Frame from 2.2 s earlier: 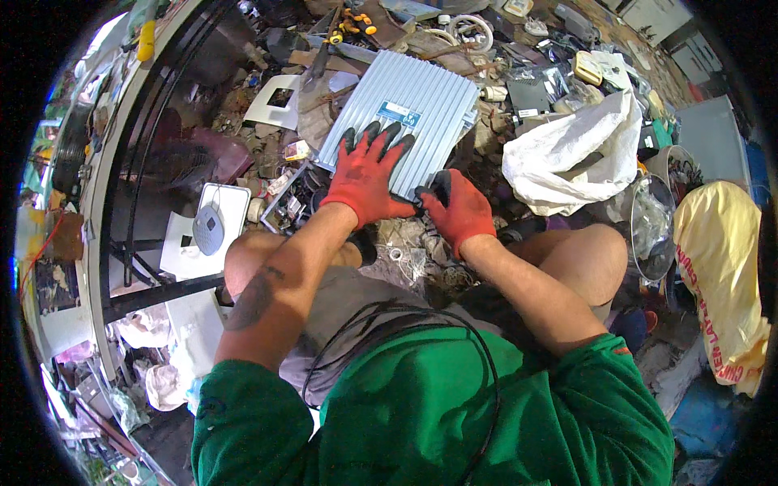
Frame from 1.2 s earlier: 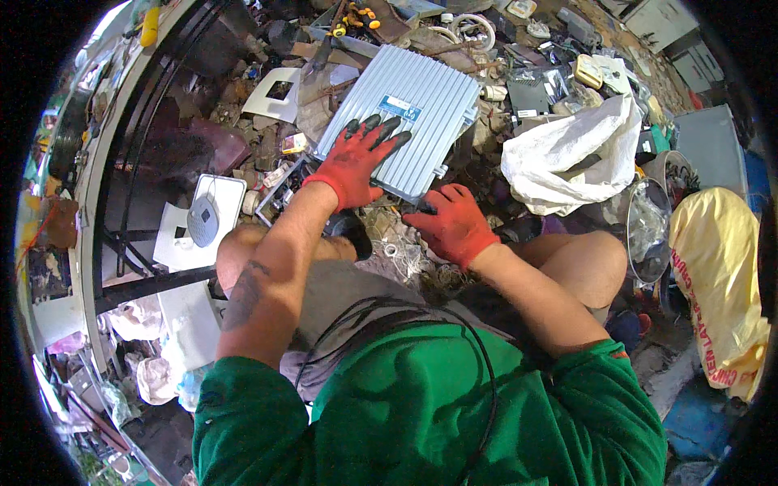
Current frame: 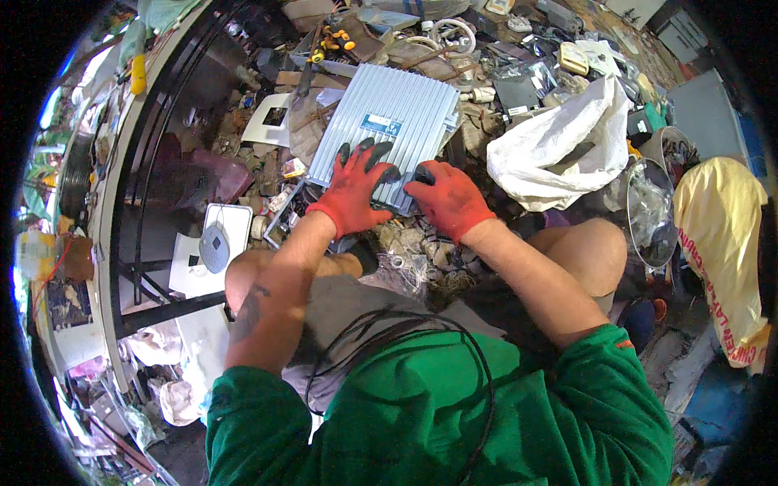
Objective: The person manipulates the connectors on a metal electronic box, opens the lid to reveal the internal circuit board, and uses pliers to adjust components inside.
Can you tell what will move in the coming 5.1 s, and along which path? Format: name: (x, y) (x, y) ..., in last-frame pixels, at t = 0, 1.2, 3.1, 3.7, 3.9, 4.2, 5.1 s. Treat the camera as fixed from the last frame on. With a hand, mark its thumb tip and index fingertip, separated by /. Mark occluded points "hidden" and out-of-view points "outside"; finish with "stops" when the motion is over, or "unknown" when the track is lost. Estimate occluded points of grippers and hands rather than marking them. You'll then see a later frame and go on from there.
left hand: (385, 214)/(391, 167) (403, 232)/(386, 216) (388, 227)/(397, 220) (385, 225)/(405, 214) stops
right hand: (424, 200)/(410, 187) (423, 199)/(428, 188) (427, 219)/(424, 211) (427, 213)/(423, 203) (433, 206)/(425, 202) stops

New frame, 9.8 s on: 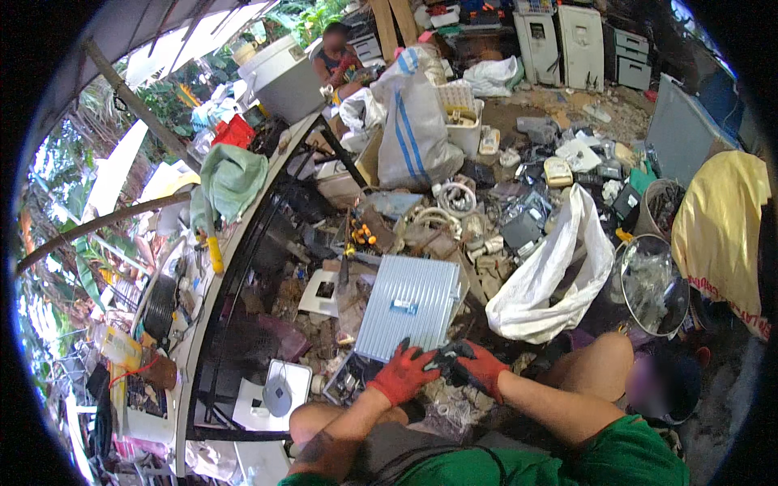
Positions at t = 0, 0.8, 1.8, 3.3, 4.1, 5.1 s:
left hand: (419, 387)/(439, 372) (421, 387)/(437, 372) (420, 385)/(435, 370) (423, 382)/(430, 369) (337, 329)/(343, 320) (174, 280)/(164, 270)
right hand: (454, 363)/(444, 354) (458, 351)/(450, 343) (457, 351)/(450, 346) (450, 344)/(439, 337) (457, 331)/(450, 324) (462, 335)/(456, 331)

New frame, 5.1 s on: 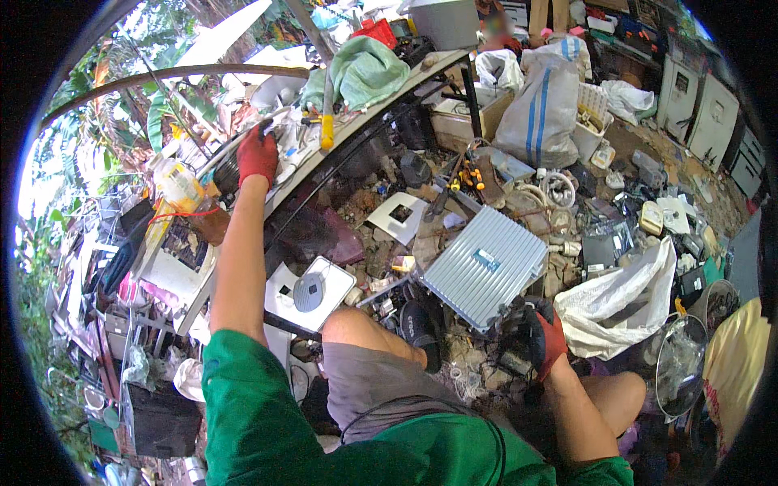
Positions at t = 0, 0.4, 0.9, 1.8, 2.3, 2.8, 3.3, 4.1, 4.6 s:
ribbed silver metal electronic box: (485, 266) (485, 266) (469, 264) (479, 279) (486, 266) (490, 270) (484, 265) (462, 263) (463, 261)
left hand: (262, 138)/(255, 126) (410, 255)/(401, 234) (456, 242)/(445, 232) (442, 269)/(432, 270) (455, 288)/(456, 291) (460, 285)/(469, 287) (459, 285)/(467, 283) (452, 279)/(466, 291) (460, 279)/(479, 284)
right hand: (526, 310)/(521, 304) (509, 321)/(508, 313) (493, 319)/(489, 315) (538, 282)/(534, 276) (529, 234)/(531, 223) (531, 294)/(528, 293) (518, 300)/(511, 294) (526, 305)/(519, 299) (517, 304)/(520, 296)

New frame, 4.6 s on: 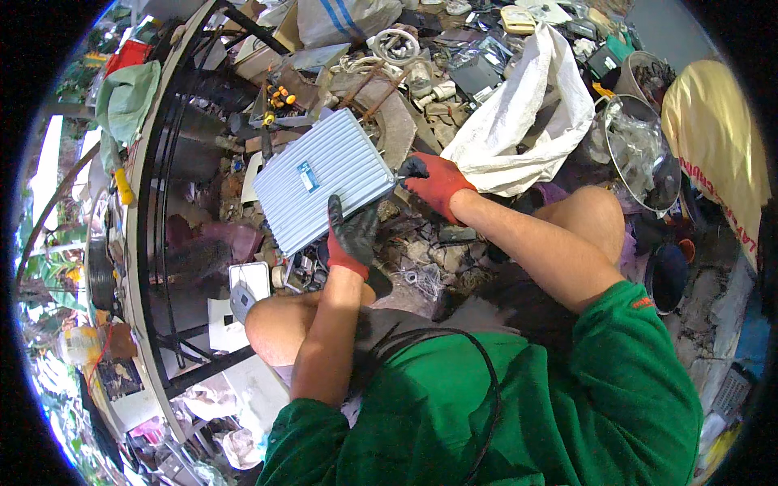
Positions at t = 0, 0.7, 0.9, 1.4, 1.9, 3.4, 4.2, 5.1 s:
small metal hex key: (400, 180) (401, 180) (401, 183) hidden hidden (415, 185) hidden (413, 174)
left hand: (335, 197)/(363, 186) (342, 199)/(371, 197) (344, 200)/(376, 196) (356, 201)/(359, 200) (398, 195)/(399, 172) (406, 194)/(405, 173) (407, 195)/(407, 174) (404, 182)/(390, 148)
right hand: (409, 183)/(409, 171) (411, 182)/(412, 172) (408, 186)/(411, 177) (399, 186)/(402, 182) (420, 204)/(415, 183) (437, 202)/(430, 187) (421, 192)/(428, 188) (424, 167)/(440, 168)

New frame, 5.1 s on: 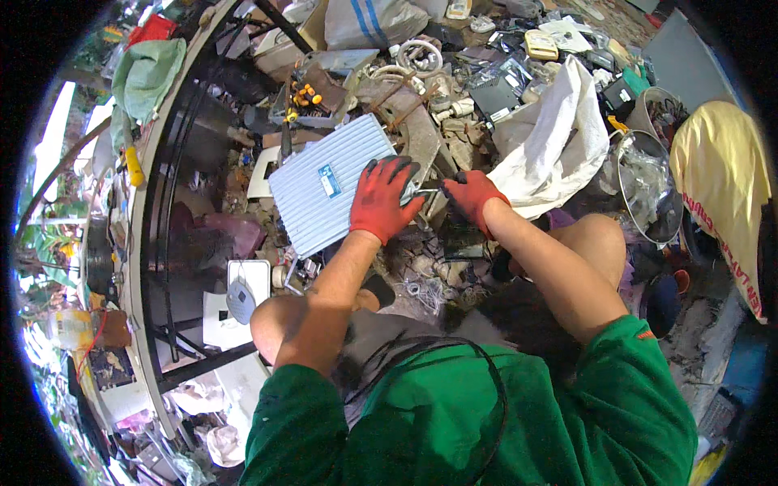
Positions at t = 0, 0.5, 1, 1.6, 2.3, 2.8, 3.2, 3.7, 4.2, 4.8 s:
small metal hex key: (429, 191) (431, 186) (420, 179) hidden hidden hidden hidden (410, 193) (408, 194) hidden
left hand: (421, 198)/(410, 163) (424, 197)/(394, 159) (417, 199)/(385, 155) (390, 209)/(376, 153) (402, 197)/(389, 148) (395, 207)/(387, 160) (403, 207)/(393, 172) (403, 206)/(389, 188) (405, 203)/(389, 185) (410, 200)/(394, 192)
right hand: (441, 185)/(455, 187) (442, 175)/(444, 174) (421, 158)/(428, 160) (406, 175)/(403, 161) (410, 181)/(404, 161) (410, 202)/(394, 190) (421, 199)/(414, 188) (418, 197)/(419, 174) (413, 199)/(417, 178) (400, 220)/(420, 185)

